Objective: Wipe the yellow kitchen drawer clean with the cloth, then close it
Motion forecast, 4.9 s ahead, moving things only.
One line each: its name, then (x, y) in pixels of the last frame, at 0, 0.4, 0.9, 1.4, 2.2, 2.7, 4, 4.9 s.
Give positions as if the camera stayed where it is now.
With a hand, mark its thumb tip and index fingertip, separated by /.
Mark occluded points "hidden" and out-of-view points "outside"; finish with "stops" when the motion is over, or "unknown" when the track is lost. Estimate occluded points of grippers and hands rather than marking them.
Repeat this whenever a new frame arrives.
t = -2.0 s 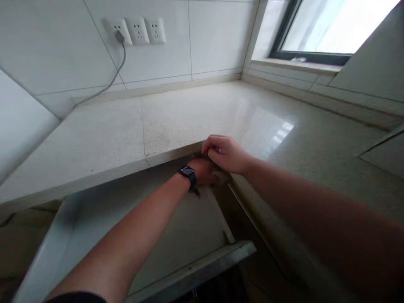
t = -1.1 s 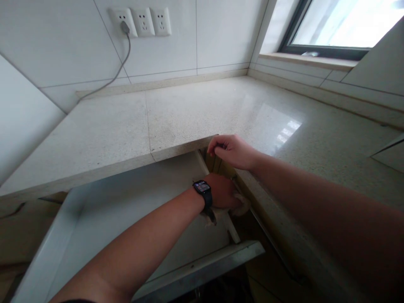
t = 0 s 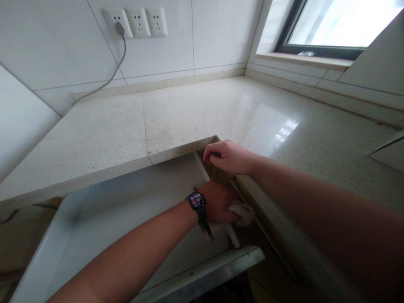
beige patterned cloth: (236, 215) (233, 207) (230, 193) (228, 201) (236, 217) hidden (118, 213) (116, 244)
left hand: (239, 220)/(238, 203) (235, 212)/(234, 193) (227, 195)/(230, 181) (234, 195)/(231, 182) (245, 221)/(242, 206) unknown
right hand: (212, 159)/(204, 163) (212, 160)/(204, 165) (211, 162)/(204, 166) (210, 163)/(204, 166) (209, 164)/(204, 167) (208, 166)/(205, 168) (207, 168)/(203, 170) (131, 238)/(139, 217)

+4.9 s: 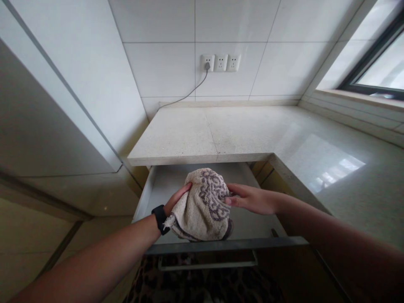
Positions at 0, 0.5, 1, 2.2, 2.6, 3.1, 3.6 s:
beige patterned cloth: (203, 206) (196, 202) (194, 206) (155, 190) (150, 194) (137, 242) hidden
yellow kitchen drawer with white interior: (211, 215) (211, 215) (211, 215) (201, 212) (204, 213) (199, 210) (198, 210)
right hand: (227, 202)/(219, 195) (193, 180)/(186, 180) (187, 189)/(191, 186) (137, 188)/(132, 184) (132, 188)/(139, 183) (116, 248)/(124, 241) unknown

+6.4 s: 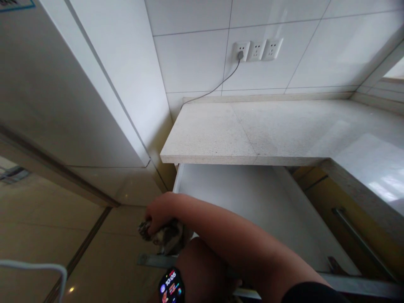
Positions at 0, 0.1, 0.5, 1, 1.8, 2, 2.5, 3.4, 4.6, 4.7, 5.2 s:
beige patterned cloth: (163, 232) (165, 230) (224, 217) (206, 244) (345, 269) outside (259, 252) (323, 259) (343, 226) (341, 228) (339, 223)
yellow kitchen drawer with white interior: hidden (242, 231) (236, 227) (243, 223) (246, 230) (240, 228) (239, 227) (237, 224) (236, 219) (235, 218) (234, 214)
right hand: (147, 239)/(152, 227) (150, 233)/(150, 221) (209, 212)/(203, 203) (199, 250)/(196, 241) (317, 291)/(299, 256) (353, 266)/(341, 237) (222, 291)/(227, 262) (275, 269)/(274, 249) (327, 238)/(325, 218) (325, 236)/(322, 216) (321, 233)/(318, 215)

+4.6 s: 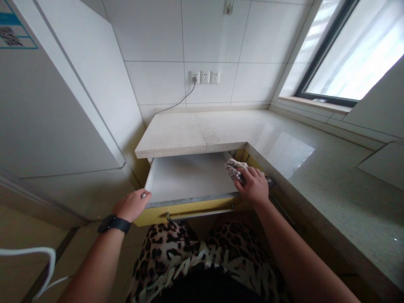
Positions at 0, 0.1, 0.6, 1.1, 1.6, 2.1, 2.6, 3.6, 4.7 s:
beige patterned cloth: (243, 171) (242, 172) (241, 169) (203, 179) (251, 174) (213, 179) (236, 175) (252, 176) (241, 179)
yellow kitchen drawer with white interior: (194, 186) (194, 186) (193, 184) (196, 183) (194, 183) (194, 185) (193, 183) (192, 181) (194, 175)
left hand: (149, 193)/(149, 197) (149, 192)/(149, 196) (150, 189)/(150, 193) (150, 189)/(150, 192) (155, 189)/(152, 195) (181, 193)/(176, 197) (181, 190)/(175, 196) (174, 187)/(171, 193) (182, 175)/(174, 183)
right hand: (237, 179)/(237, 170) (236, 178)/(236, 169) (234, 177)/(234, 169) (189, 198)/(188, 185) (236, 181)/(235, 175) (201, 195)/(201, 183) (222, 185)/(223, 177) (243, 189)/(244, 181) (234, 183)/(245, 177)

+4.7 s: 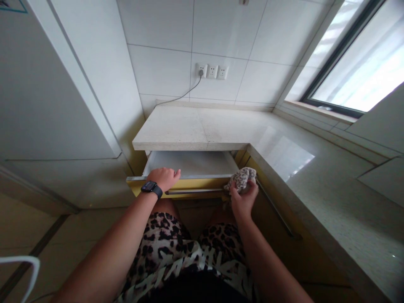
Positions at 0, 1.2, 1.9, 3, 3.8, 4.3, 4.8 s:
beige patterned cloth: (241, 180) (245, 183) (241, 172) (196, 187) (162, 188) (173, 184) (191, 186)
left hand: (180, 171)/(172, 179) (181, 168)/(173, 177) (181, 169)/(174, 179) (177, 174)/(171, 181) (121, 169)/(134, 172) (119, 181)/(135, 180) unknown
right hand: (233, 184)/(246, 178) (245, 182)/(255, 181) (236, 174)/(241, 168) (195, 178)/(196, 167) (156, 180)/(162, 172) (168, 183)/(171, 171) (187, 178)/(190, 169)

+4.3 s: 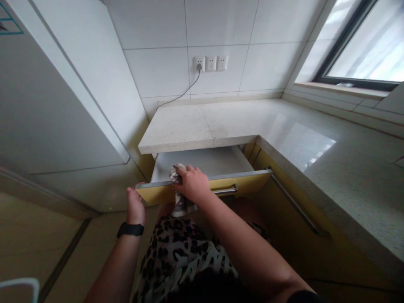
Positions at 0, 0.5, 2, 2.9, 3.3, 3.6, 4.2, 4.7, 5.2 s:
beige patterned cloth: (181, 187) (200, 187) (181, 189) (256, 170) (240, 178) (186, 185) (194, 179) (246, 170) (189, 183)
right hand: (175, 185)/(178, 174) (195, 179)/(197, 169) (233, 173)/(229, 167) (268, 163)/(259, 161) (271, 162)/(262, 160) (266, 165)/(258, 162) (249, 157)/(244, 157) (259, 144)/(256, 147) (262, 144)/(259, 146)

